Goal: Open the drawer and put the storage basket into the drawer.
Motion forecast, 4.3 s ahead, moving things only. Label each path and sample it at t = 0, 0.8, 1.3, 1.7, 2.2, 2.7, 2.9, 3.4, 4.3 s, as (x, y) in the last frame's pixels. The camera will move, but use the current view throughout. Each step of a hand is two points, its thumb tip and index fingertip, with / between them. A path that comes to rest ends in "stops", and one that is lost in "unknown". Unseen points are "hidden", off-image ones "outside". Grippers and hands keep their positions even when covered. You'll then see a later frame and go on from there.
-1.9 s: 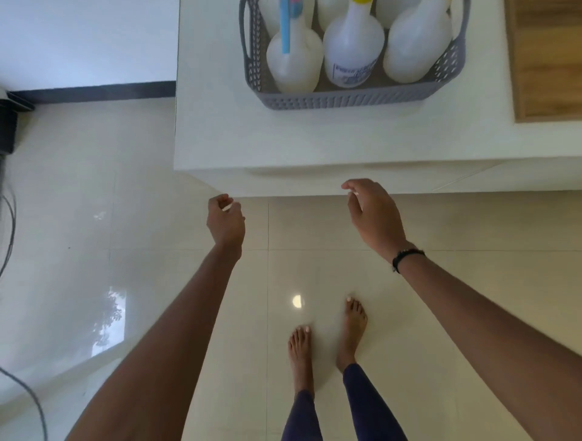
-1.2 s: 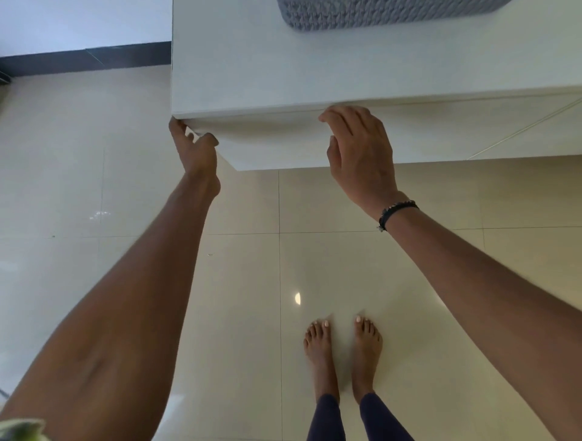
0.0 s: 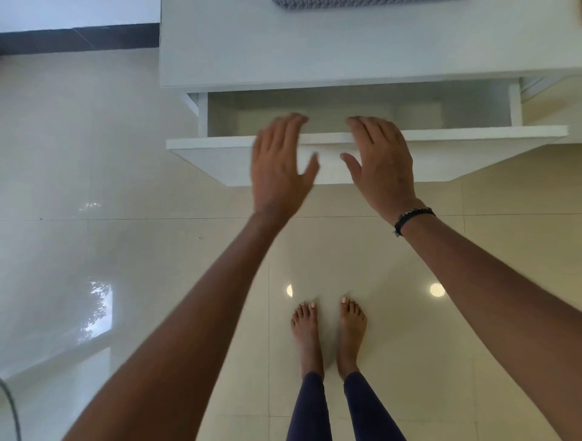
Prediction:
white drawer: (364, 132) (366, 174) (369, 197) (367, 210) (366, 201) stops
gray storage basket with spray bottles: (355, 3) (355, 3) (355, 3) (355, 3) (355, 3) (355, 3) (355, 3) outside outside
left hand: (319, 163)/(307, 132) (323, 243)/(317, 230) (324, 295)/(320, 280) (323, 312)/(319, 299) (349, 283)/(332, 254) outside outside outside outside
right hand: (345, 153)/(355, 119) (395, 245)/(405, 238) (397, 294)/(409, 288) (398, 311)/(410, 307) (406, 287)/(413, 266) outside outside outside outside

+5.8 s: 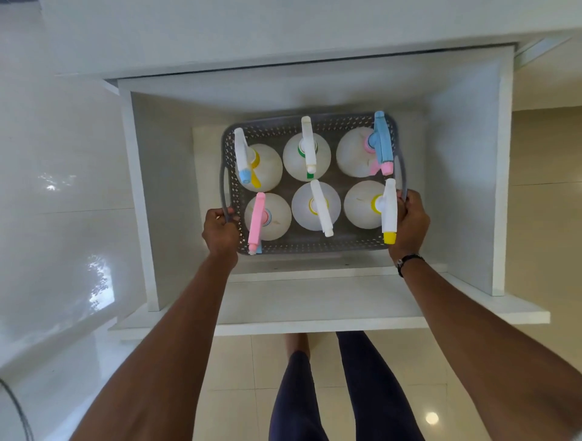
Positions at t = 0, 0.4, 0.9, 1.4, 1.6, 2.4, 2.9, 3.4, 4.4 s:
white drawer: (320, 200) (320, 200) (320, 200) (320, 200) (319, 210) (317, 183) (313, 139) (311, 113) (322, 85)
gray storage basket with spray bottles: (314, 185) (317, 185) (316, 186) (315, 201) (315, 201) (315, 201) (315, 201) hidden hidden
left hand: (236, 219)/(231, 212) (241, 218)/(237, 212) (243, 219)/(232, 213) (258, 287)/(267, 276) (296, 335)/(300, 311) (293, 293)/(298, 273) (287, 206)/(271, 145) (283, 115)/(265, 45) (275, 79)/(262, 37)
right hand: (402, 199)/(397, 198) (400, 201)/(397, 201) (396, 201)/(403, 193) (380, 274)/(378, 259) (347, 316)/(346, 299) (362, 288)/(353, 269) (353, 199)/(356, 153) (344, 114)/(353, 52) (345, 68)/(346, 31)

